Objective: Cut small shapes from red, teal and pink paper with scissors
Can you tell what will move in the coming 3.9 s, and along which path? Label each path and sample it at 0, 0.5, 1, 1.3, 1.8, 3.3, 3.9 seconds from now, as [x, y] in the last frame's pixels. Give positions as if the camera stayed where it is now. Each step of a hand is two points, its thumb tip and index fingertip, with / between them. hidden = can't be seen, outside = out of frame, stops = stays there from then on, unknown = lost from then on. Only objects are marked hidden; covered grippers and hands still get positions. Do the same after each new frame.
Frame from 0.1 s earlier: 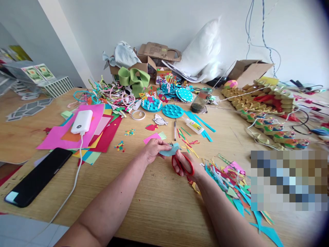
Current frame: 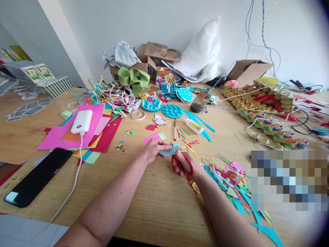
small teal paper piece: [171, 150] [172, 149] [173, 147] [173, 147] [173, 147] [166, 142] [167, 143]
right hand: [175, 149]/[174, 166] [175, 149]/[175, 165] [175, 150]/[175, 164] [175, 150]/[175, 163] [174, 151]/[175, 164] [169, 154]/[174, 165] [170, 154]/[172, 164]

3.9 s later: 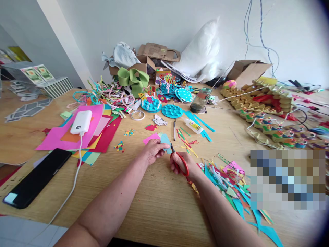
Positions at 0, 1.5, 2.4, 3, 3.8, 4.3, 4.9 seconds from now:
right hand: [170, 154]/[171, 165] [170, 154]/[173, 165] [168, 155]/[173, 165] [168, 156]/[172, 165] [173, 152]/[172, 164] stops

